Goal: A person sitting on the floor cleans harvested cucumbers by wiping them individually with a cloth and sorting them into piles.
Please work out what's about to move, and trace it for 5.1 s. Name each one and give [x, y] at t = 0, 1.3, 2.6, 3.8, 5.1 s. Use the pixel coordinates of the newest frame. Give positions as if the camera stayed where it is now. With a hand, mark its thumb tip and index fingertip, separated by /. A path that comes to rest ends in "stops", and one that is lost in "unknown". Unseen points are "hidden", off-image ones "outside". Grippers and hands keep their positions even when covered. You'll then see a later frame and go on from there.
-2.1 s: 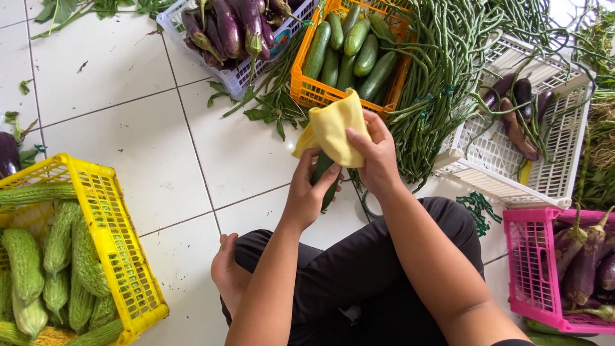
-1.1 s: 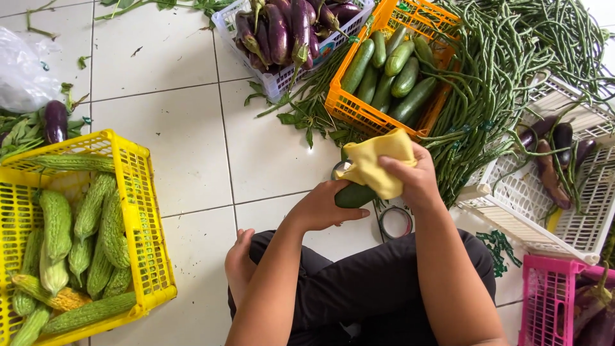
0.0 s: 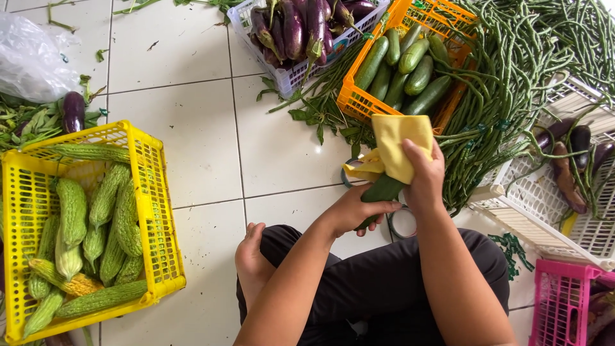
dark green cucumber: [386, 189] [387, 193] [384, 187] [381, 186] [350, 141]
yellow cloth: [398, 146] [410, 155] [398, 150] [394, 152] [345, 162]
left hand: [396, 209]/[386, 209] [396, 216]/[386, 213] [388, 211]/[378, 203] [380, 210]/[369, 200] [345, 169]/[352, 151]
right hand: [407, 141]/[412, 136] [413, 150]/[419, 139] [404, 146]/[408, 146] [402, 143]/[406, 148] [357, 161]/[362, 127]

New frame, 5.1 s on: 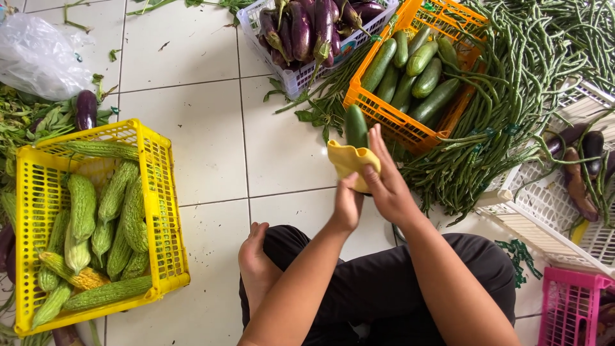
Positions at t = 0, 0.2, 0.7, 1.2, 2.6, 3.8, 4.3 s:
dark green cucumber: [358, 142] [338, 133] [343, 147] [348, 171] [383, 179] [371, 182] [383, 183]
yellow cloth: [353, 163] [345, 166] [361, 179] [377, 188] [423, 171] [400, 167] [409, 156]
left hand: [353, 171]/[360, 153] [310, 160]/[333, 138] [340, 154]/[340, 132] [351, 160]/[324, 172] [382, 192]/[357, 194] [377, 196]/[346, 200] [388, 198]/[360, 194]
right hand: [365, 163]/[371, 129] [348, 177]/[361, 138] [349, 185]/[369, 141] [386, 182]/[380, 158] [443, 149]/[425, 161] [413, 159]/[409, 151] [423, 144]/[426, 137]

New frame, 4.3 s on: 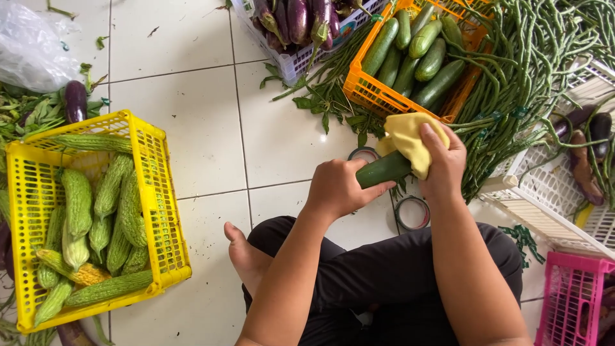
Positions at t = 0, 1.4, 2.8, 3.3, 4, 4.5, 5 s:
dark green cucumber: [386, 169] [387, 173] [378, 159] [380, 176] [387, 190] [370, 170] [380, 161]
yellow cloth: [412, 140] [380, 175] [407, 141] [417, 177] [431, 204] [404, 182] [413, 151]
left hand: [393, 185]/[363, 181] [345, 165]/[372, 129] [375, 184]/[365, 156] [380, 199]/[372, 183] [374, 217]/[368, 187] [353, 180]/[350, 172] [359, 167]/[362, 156]
right hand: [428, 127]/[430, 119] [382, 165]/[377, 132] [420, 130]/[416, 128] [443, 156]/[435, 170] [438, 180]/[441, 195] [401, 153]/[412, 173] [426, 130]/[425, 151]

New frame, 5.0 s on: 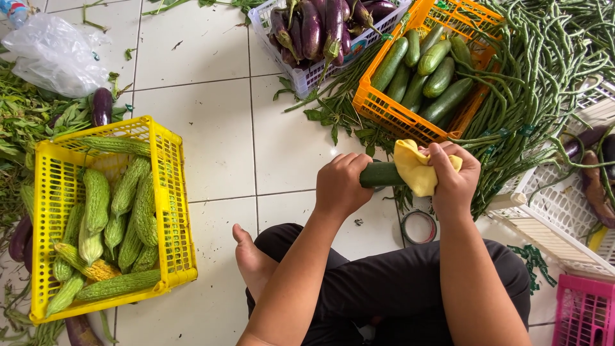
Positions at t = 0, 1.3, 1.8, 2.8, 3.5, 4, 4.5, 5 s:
dark green cucumber: [386, 174] [392, 177] [397, 193] [397, 140] [361, 170] [367, 165] [373, 188] [383, 191]
yellow cloth: [419, 166] [423, 168] [433, 199] [387, 166] [368, 200] [397, 155] [413, 183] [425, 191]
left hand: [366, 179]/[369, 169] [386, 187]/[378, 178] [394, 216]/[382, 197] [411, 205]/[391, 192] [337, 171]/[361, 129] [366, 180]/[353, 150] [382, 207]/[370, 185] [388, 208]/[372, 191]
right hand: [433, 146]/[432, 166] [443, 149]/[442, 167] [445, 170]/[454, 190] [392, 162]/[404, 133] [364, 209]/[360, 183] [399, 148]/[404, 147] [414, 174]/[420, 184] [418, 184]/[416, 174]

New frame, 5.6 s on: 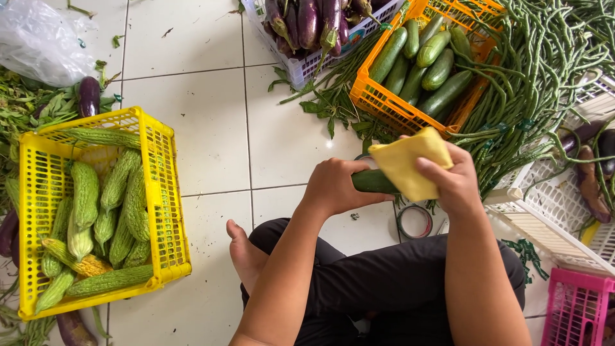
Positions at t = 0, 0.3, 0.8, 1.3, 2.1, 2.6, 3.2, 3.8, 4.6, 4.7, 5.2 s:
dark green cucumber: [381, 181] [390, 178] [408, 174] [392, 131] [366, 163] [352, 156] [303, 324] outside outside outside outside
yellow cloth: [411, 162] [416, 154] [459, 141] [379, 155] [408, 147] [379, 175] [543, 301] outside outside outside outside
left hand: [387, 199]/[366, 182] [392, 194]/[370, 174] [409, 201]/[394, 169] [401, 199]/[395, 167] [378, 162]/[385, 141] [378, 148]/[364, 144] [320, 316]/[318, 287] outside outside outside outside
right hand: [417, 162]/[415, 151] [419, 147]/[424, 148] [463, 145]/[452, 129] [369, 162]/[377, 151] [414, 148]/[406, 152] [373, 170]/[369, 188] [558, 296]/[528, 278] outside outside outside outside

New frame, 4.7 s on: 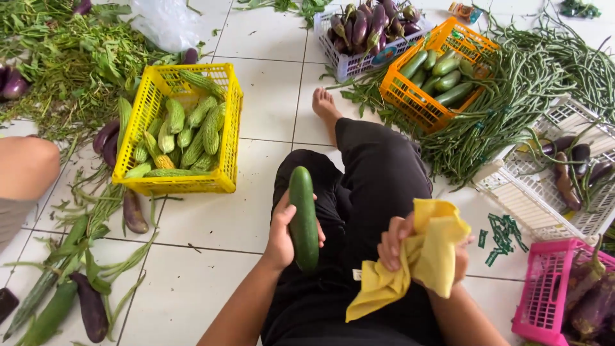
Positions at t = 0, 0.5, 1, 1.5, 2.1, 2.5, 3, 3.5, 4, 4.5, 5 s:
dark green cucumber: [304, 218] [321, 220] [318, 225] [308, 196] [313, 200] [320, 199] [322, 196] [311, 182] [343, 160] [333, 201] [357, 182]
yellow cloth: [423, 253] [433, 247] [415, 219] [351, 188] [350, 191] [354, 187] [353, 184] [355, 171] [393, 142] [354, 176] [371, 155]
left hand: [288, 203]/[311, 194] [314, 208]/[331, 199] [310, 215]/[327, 199] [294, 179]/[317, 175] [299, 183]/[317, 188] [310, 184]/[323, 190] [315, 182]/[324, 184] [299, 171]/[317, 178] [347, 166]/[339, 152] [348, 196]/[351, 196] [366, 192]/[360, 183]
right hand: [462, 269]/[408, 236] [466, 233]/[429, 213] [439, 219]/[407, 195] [362, 195]/[360, 179] [347, 199]/[369, 166] [343, 206]/[369, 170] [348, 195]/[366, 162] [356, 175]/[370, 161] [417, 144]/[412, 134] [355, 171]/[360, 167] [381, 157]/[382, 146]

